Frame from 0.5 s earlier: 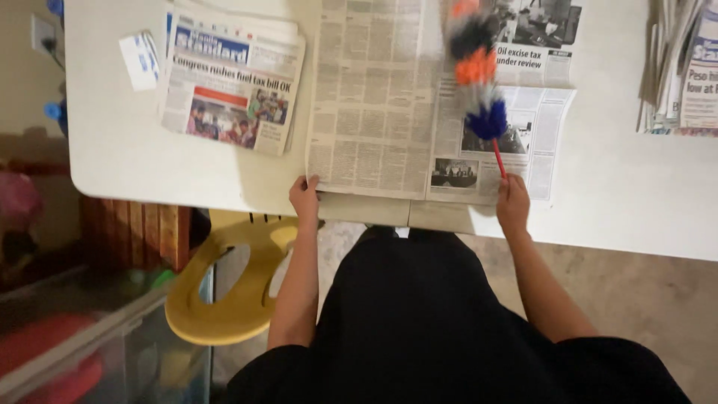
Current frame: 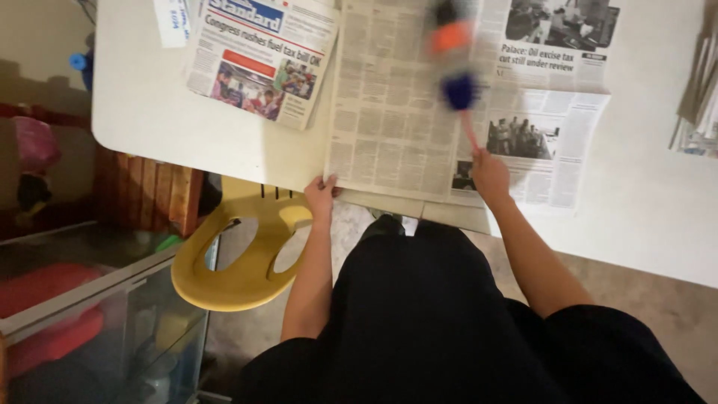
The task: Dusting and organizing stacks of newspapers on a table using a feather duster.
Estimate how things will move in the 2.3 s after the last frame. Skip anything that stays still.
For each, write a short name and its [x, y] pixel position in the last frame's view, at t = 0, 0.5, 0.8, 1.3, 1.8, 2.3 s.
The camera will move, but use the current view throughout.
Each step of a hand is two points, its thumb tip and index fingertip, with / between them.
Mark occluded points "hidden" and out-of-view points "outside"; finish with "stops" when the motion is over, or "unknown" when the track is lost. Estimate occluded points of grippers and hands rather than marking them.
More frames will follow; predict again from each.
multicolored feather duster: [453, 58] [481, 34] [597, 80] [635, 178] [633, 168] [642, 174]
left hand: [333, 176]/[332, 177] [330, 174]/[330, 177] [331, 176]/[328, 177] [341, 179]/[322, 167] [551, 219]/[551, 211] [571, 219]/[572, 213]
right hand: [478, 152]/[482, 156] [485, 123]/[486, 130] [555, 167]/[551, 175] [567, 251]/[559, 260] [604, 262]/[589, 274] [616, 270]/[602, 282]

